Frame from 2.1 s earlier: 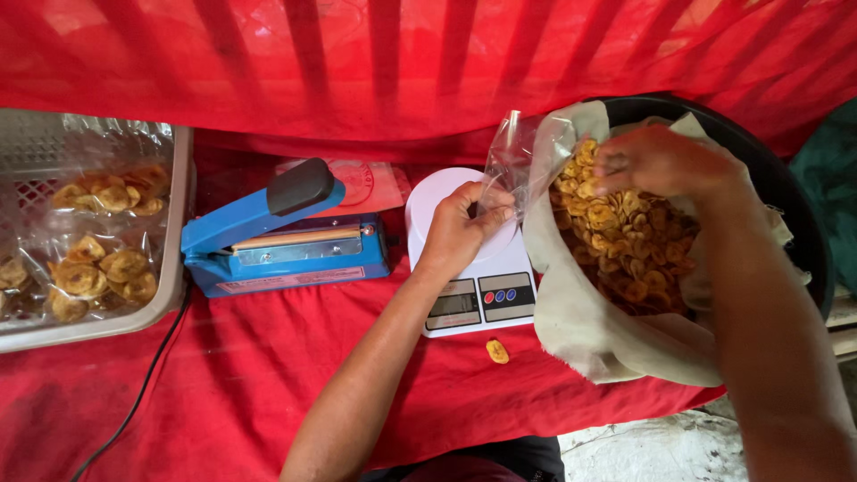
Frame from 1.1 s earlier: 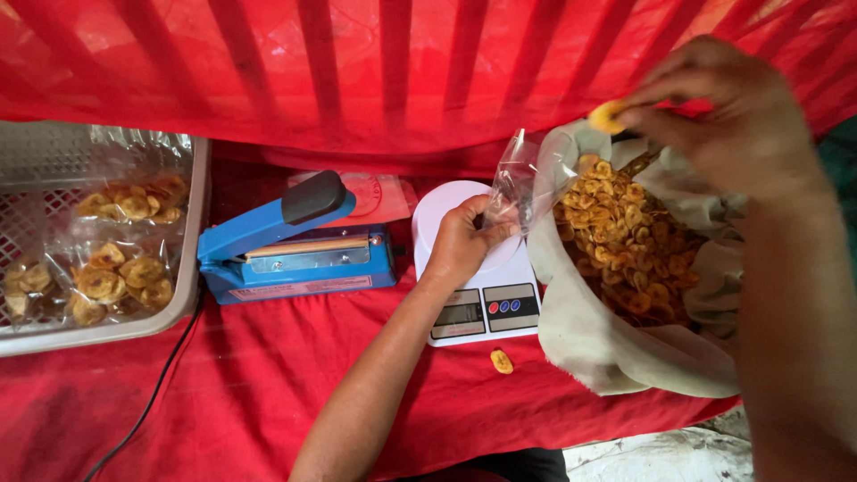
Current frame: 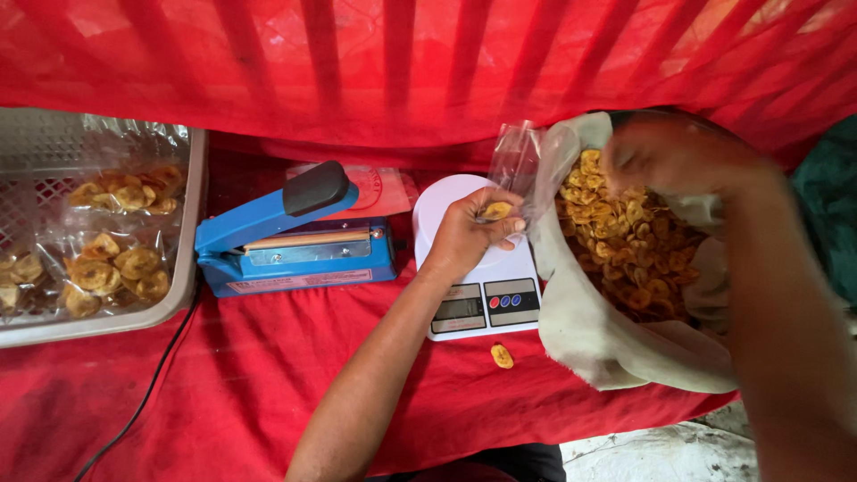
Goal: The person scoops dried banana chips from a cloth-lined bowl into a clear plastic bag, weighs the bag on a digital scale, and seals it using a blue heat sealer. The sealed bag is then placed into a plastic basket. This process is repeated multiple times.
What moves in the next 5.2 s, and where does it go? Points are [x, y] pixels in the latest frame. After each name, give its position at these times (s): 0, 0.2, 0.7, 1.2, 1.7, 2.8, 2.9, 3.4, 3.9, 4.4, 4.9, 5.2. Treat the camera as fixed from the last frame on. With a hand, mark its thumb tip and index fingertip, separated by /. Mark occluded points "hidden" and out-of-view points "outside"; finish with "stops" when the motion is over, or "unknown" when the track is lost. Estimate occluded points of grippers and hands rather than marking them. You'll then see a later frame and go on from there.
clear plastic bag: [517, 177] [518, 175] [522, 176] [523, 176] [520, 175] [525, 142] [523, 170] [528, 175] [527, 175] [528, 172] [522, 160] [522, 163]
banana chip: hidden hidden [640, 118] [556, 131] [536, 163] [529, 209] [528, 212] [529, 211] hidden hidden hidden hidden
left hand: [519, 226]/[519, 205] [521, 227]/[519, 205] [522, 227]/[520, 206] [523, 226]/[520, 201] [515, 219]/[511, 195] [512, 224]/[521, 196] [519, 218]/[519, 197] [523, 221]/[521, 198] [532, 230]/[531, 193] [519, 222]/[519, 205] [511, 211]/[509, 192] [513, 213]/[512, 193]
right hand: [612, 182]/[608, 179] [601, 222]/[605, 201] [660, 129]/[645, 115] [574, 143]/[584, 123] [556, 171]/[553, 157] [499, 219]/[503, 206] [540, 185]/[540, 172] [564, 140]/[569, 123] [553, 161]/[560, 155] [614, 113]/[612, 73] [596, 199]/[591, 189] [612, 178]/[604, 173]

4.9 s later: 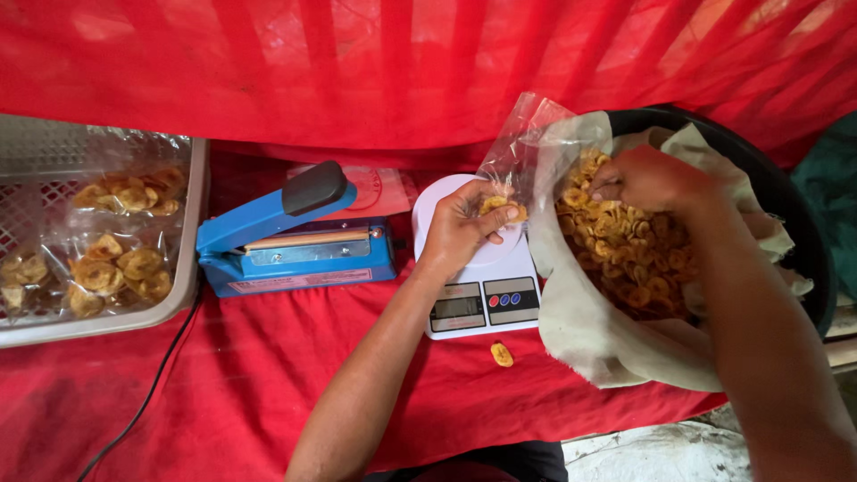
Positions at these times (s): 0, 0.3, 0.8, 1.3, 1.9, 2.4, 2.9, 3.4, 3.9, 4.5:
clear plastic bag: [522, 161] [522, 164] [531, 168] [529, 176] [531, 149] [524, 157] [520, 156] [523, 163] [526, 170] [505, 158]
pinch of banana chips: hidden hidden [609, 114] [541, 185] hidden hidden hidden hidden hidden hidden
pinch of banana chips: hidden hidden hidden hidden hidden hidden hidden [639, 100] [532, 200] hidden
left hand: [511, 211]/[509, 193] [513, 214]/[512, 194] [519, 218]/[516, 197] [521, 218]/[520, 198] [514, 212]/[513, 167] [521, 219]/[519, 195] [516, 216]/[511, 191] [519, 225]/[514, 198] [522, 224]/[519, 196] [513, 216]/[508, 189]
right hand: [597, 200]/[592, 190] [612, 179]/[605, 174] [629, 94]/[627, 83] [572, 160]/[556, 155] [577, 141]/[583, 133] [600, 106]/[593, 105] [588, 172]/[597, 158] [637, 104]/[632, 93] [572, 131]/[557, 117] [591, 175]/[596, 166]

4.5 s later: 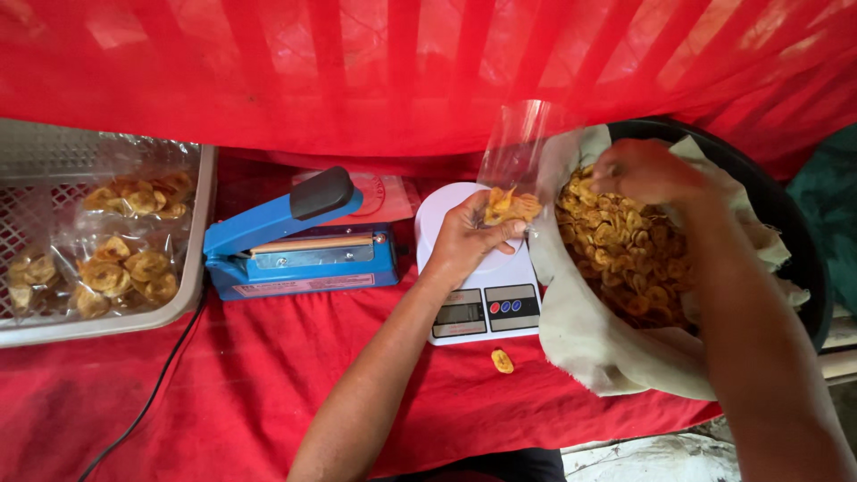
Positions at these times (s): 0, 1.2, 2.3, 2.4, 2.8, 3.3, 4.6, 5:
clear plastic bag: [513, 169] [514, 167] [531, 181] [545, 149] [524, 158] [523, 171] [520, 174] [525, 182]
bunch of banana chips: hidden hidden hidden hidden hidden hidden [621, 194] [652, 101]
left hand: [520, 226]/[515, 199] [520, 221]/[512, 190] [529, 233]/[521, 193] [528, 234]/[516, 187] [517, 223]/[477, 154] [524, 225]/[517, 193] [520, 228]/[512, 193] [525, 235]/[518, 197]
right hand: [597, 188]/[602, 179] [573, 225]/[575, 209] [577, 184]/[585, 181] [589, 142]/[582, 134] [562, 155]/[574, 144] [587, 194]/[593, 172] [630, 196]/[617, 187] [677, 95]/[677, 73]

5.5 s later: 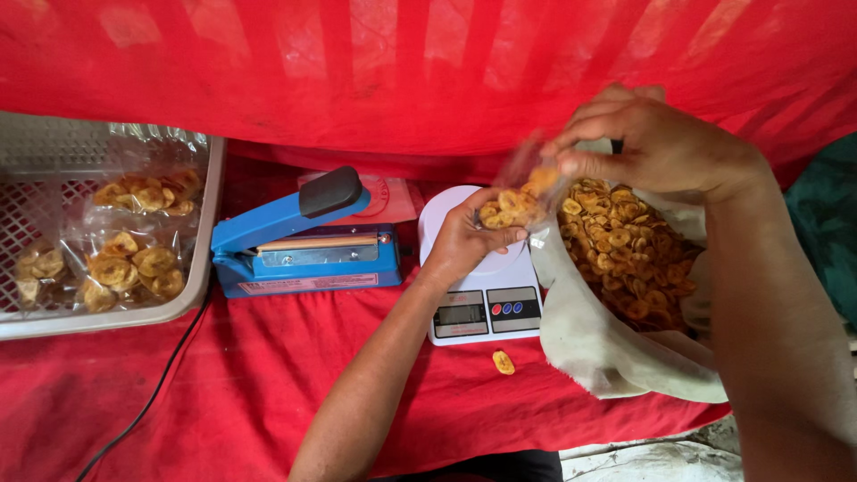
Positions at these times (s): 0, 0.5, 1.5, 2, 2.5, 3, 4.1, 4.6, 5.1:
clear plastic bag: [524, 187] [535, 155] [513, 167] [517, 169] [521, 170] [524, 179] [510, 172] stops
left hand: [524, 234]/[517, 197] [528, 234]/[513, 179] [515, 224]/[508, 187] [517, 226]/[512, 189] [519, 228]/[512, 193] [521, 233]/[515, 196] [508, 220]/[500, 188] stops
right hand: [563, 175]/[552, 157] [564, 146]/[562, 132] [595, 210]/[597, 185] [623, 237]/[629, 223] [611, 201]/[611, 190] [598, 117]/[590, 99] [585, 219]/[585, 201] [604, 201]/[598, 196] [583, 213]/[585, 189]

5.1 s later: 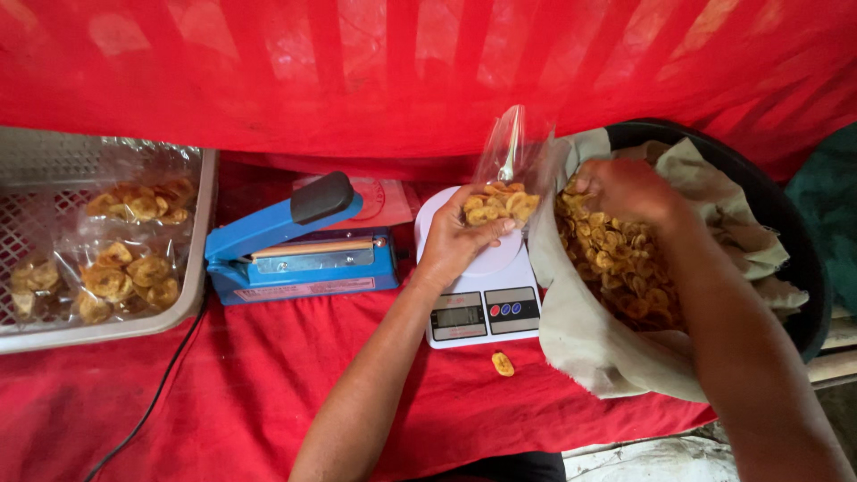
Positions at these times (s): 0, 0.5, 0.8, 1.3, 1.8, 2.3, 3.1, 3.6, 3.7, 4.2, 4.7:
pinch of banana chips: hidden hidden hidden hidden hidden hidden hidden [594, 99] [545, 125] hidden hidden
right hand: [580, 211]/[582, 187] [626, 112]/[626, 91] [545, 168]/[539, 139] [609, 107]/[609, 87] [593, 224]/[589, 187] [633, 196]/[606, 174] [623, 196]/[616, 188] [610, 90]/[620, 75] [559, 116]/[560, 103] [537, 166]/[533, 161] [580, 180]/[593, 139]

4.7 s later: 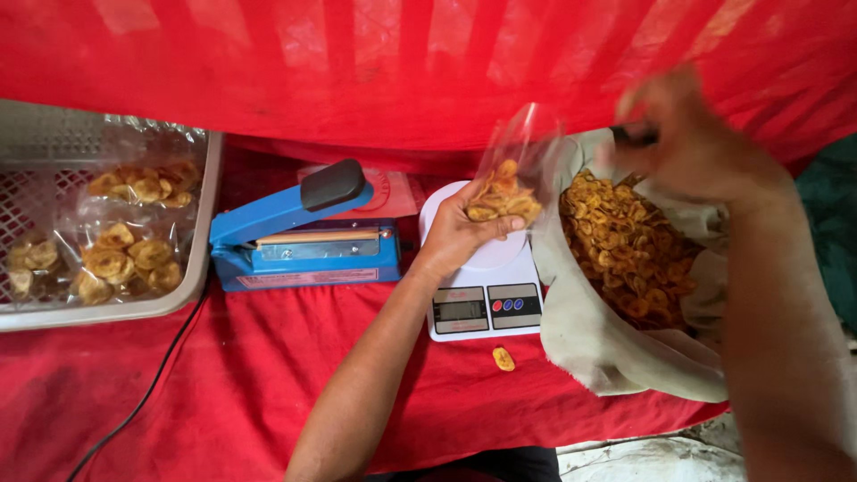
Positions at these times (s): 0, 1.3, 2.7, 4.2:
clear plastic bag: [512, 171] [512, 170] [510, 172] [491, 208]
left hand: [518, 224]/[510, 172] [515, 221]/[508, 185] [514, 222]/[508, 188] [408, 158]/[409, 136]
right hand: [585, 173]/[599, 132] [618, 208]/[624, 198] [582, 229]/[581, 218] [513, 231]/[515, 231]

